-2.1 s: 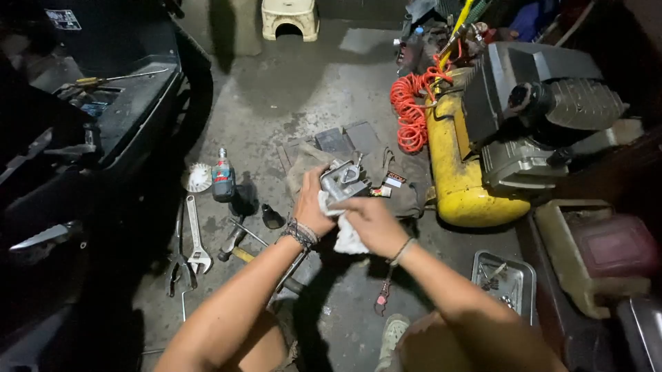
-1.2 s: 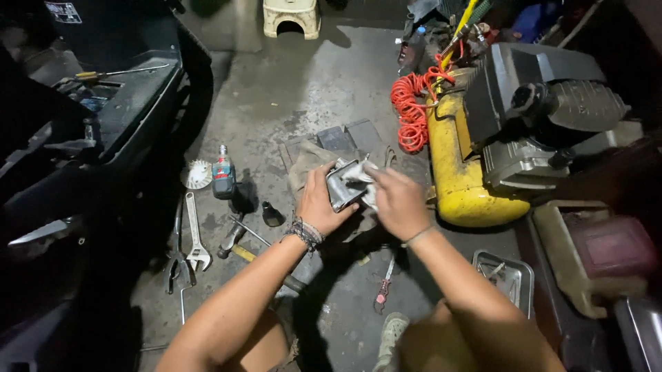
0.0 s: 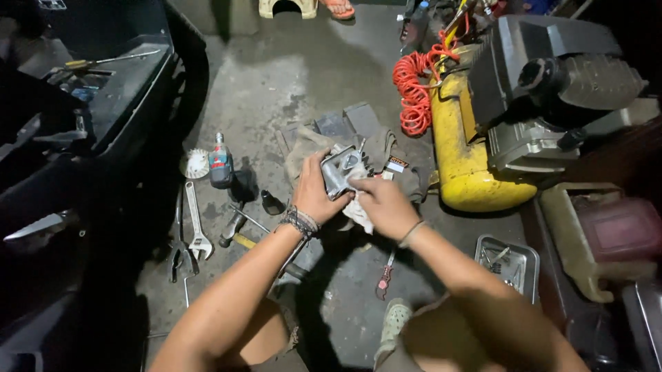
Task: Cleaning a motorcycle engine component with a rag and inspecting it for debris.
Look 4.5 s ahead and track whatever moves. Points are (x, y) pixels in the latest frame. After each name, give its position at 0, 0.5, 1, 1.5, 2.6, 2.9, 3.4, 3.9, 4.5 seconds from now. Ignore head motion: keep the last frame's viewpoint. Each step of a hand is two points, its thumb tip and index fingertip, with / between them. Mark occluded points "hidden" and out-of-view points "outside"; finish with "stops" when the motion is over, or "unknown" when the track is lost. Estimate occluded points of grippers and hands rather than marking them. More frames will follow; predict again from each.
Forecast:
silver metal cylinder head: (344, 172) (342, 172) (342, 174) (352, 182) (341, 175) (343, 168) (345, 174) (336, 179) (334, 179)
white rag: (358, 205) (356, 195) (368, 179) (386, 184) (358, 159) (403, 177) (406, 171) (369, 186) (371, 182)
left hand: (354, 195)/(329, 150) (353, 195)/(328, 149) (354, 196)/(330, 152) (355, 207)/(344, 158) (351, 198)/(331, 151) (343, 194)/(324, 141) (344, 193)/(323, 133) (331, 183)/(321, 147) (328, 184)/(323, 145)
right hand: (364, 198)/(350, 184) (362, 199)/(353, 184) (373, 176)/(364, 164) (391, 179)/(378, 176) (373, 176)/(357, 161) (418, 175)/(400, 169) (416, 165)/(406, 154) (372, 191)/(360, 178) (386, 177)/(368, 171)

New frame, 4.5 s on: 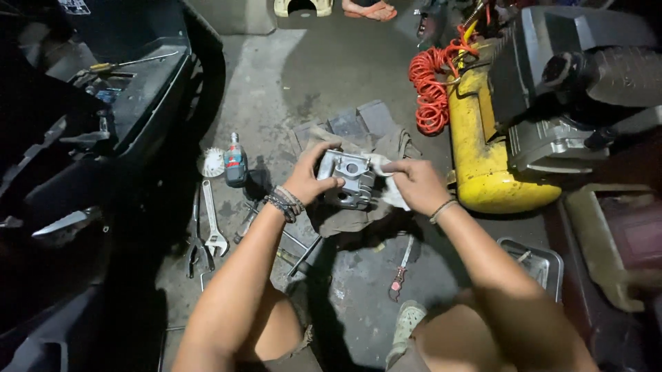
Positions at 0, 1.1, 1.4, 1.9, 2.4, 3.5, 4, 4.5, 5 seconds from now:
white rag: (387, 181) (395, 147) (379, 150) (381, 163) (379, 167) (389, 152) (359, 165) stops
left hand: (342, 182)/(338, 143) (367, 176)/(335, 114) (380, 179)/(370, 150) (377, 172)/(369, 167) (374, 173)/(366, 173) (333, 162)/(318, 133) (350, 178)/(333, 134) stops
right hand: (402, 177)/(384, 170) (399, 160)/(397, 131) (385, 172)/(380, 145) (388, 175)/(379, 151) (391, 167)/(388, 150) (397, 155)/(401, 139) (368, 176)/(364, 169) (364, 173)/(365, 165) (360, 167)/(358, 162)

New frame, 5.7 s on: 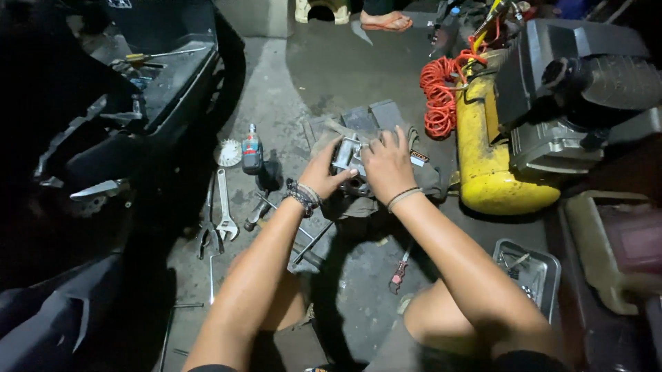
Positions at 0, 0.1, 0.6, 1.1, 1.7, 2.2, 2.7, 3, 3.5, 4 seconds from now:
silver metal cylinder head: (350, 162) (352, 163) (356, 163) (359, 164) (358, 164) (366, 163) (363, 161) (370, 165) (358, 166) (366, 166)
white rag: (361, 158) (365, 157) (375, 152) (384, 156) (383, 154) (383, 161) (382, 190) (387, 170) (383, 186) (401, 177)
left hand: (358, 173)/(341, 136) (357, 174)/(342, 137) (362, 178)/(340, 149) (362, 179)/(342, 150) (363, 177)/(335, 146) (367, 182)/(356, 130) (369, 165)/(337, 114) (363, 190)/(358, 139) (365, 167)/(321, 118) (360, 186)/(352, 135)
right hand: (366, 155)/(366, 148) (369, 161)/(365, 154) (383, 163)/(383, 161) (393, 166)/(390, 157) (383, 160)/(385, 159) (384, 170)/(383, 155) (387, 200)/(379, 154) (395, 184)/(393, 133) (389, 195)/(381, 164) (408, 181)/(405, 175)

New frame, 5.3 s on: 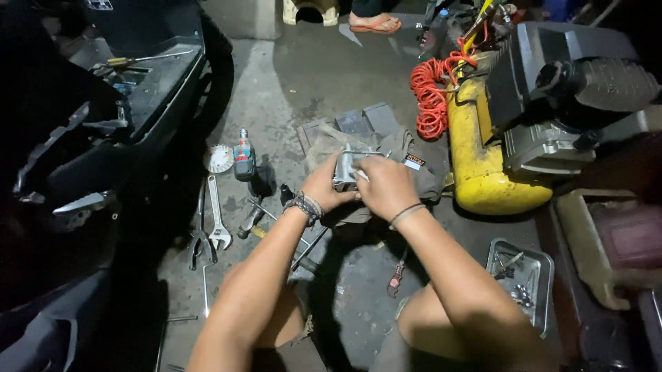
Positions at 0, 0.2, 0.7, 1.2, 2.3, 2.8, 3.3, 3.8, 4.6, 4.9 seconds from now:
white rag: (361, 175) (367, 176) (381, 179) (383, 179) hidden (402, 175) (358, 180) (413, 178) (410, 183) (408, 183)
right hand: (358, 179)/(363, 174) (349, 183)/(349, 175) (387, 185)/(389, 184) (386, 185)/(379, 178) (381, 183)/(384, 179) (413, 184)/(412, 179) (362, 187)/(361, 180) (416, 182)/(416, 177) (412, 184)/(413, 180) (412, 185)/(409, 179)

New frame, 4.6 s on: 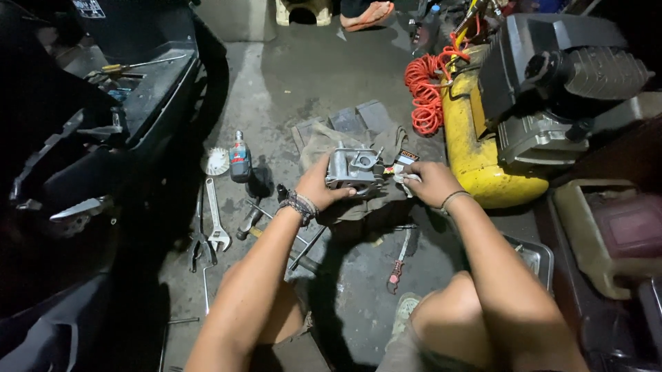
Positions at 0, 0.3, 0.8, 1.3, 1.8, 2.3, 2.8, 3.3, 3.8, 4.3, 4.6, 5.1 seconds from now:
white rag: (405, 181) (403, 181) (397, 174) (385, 173) (364, 176) (371, 174) (377, 171) (394, 171) (359, 173) (352, 176) stops
right hand: (408, 182)/(409, 178) (407, 182)/(404, 177) (399, 177)/(397, 168) (389, 177)/(382, 169) (368, 184)/(365, 172) (378, 183)/(375, 174) (381, 181)/(383, 174) (402, 175)/(401, 168) (370, 186)/(367, 176) (388, 182)/(387, 178) (352, 181)/(346, 173) (360, 175)/(359, 167)

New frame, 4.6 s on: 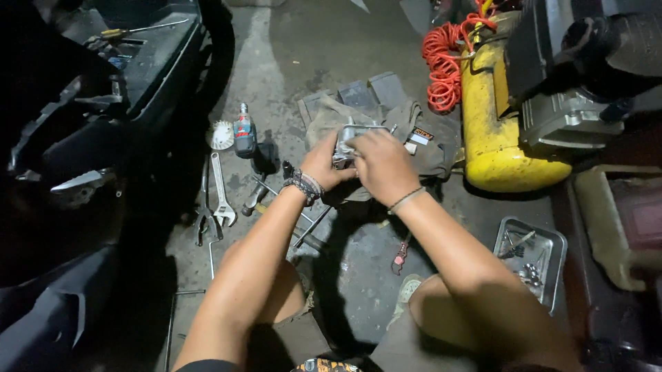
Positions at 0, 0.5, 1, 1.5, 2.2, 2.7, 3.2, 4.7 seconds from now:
white rag: (354, 155) (357, 158) (361, 160) (365, 154) (372, 146) (370, 139) (375, 144) (388, 145)
right hand: (359, 158)/(352, 149) (368, 152)/(367, 143) (370, 168)/(370, 164) (361, 156)/(361, 150) (379, 160)/(377, 154) (378, 158)/(371, 151) (383, 154)/(378, 146) (387, 152)/(382, 145)

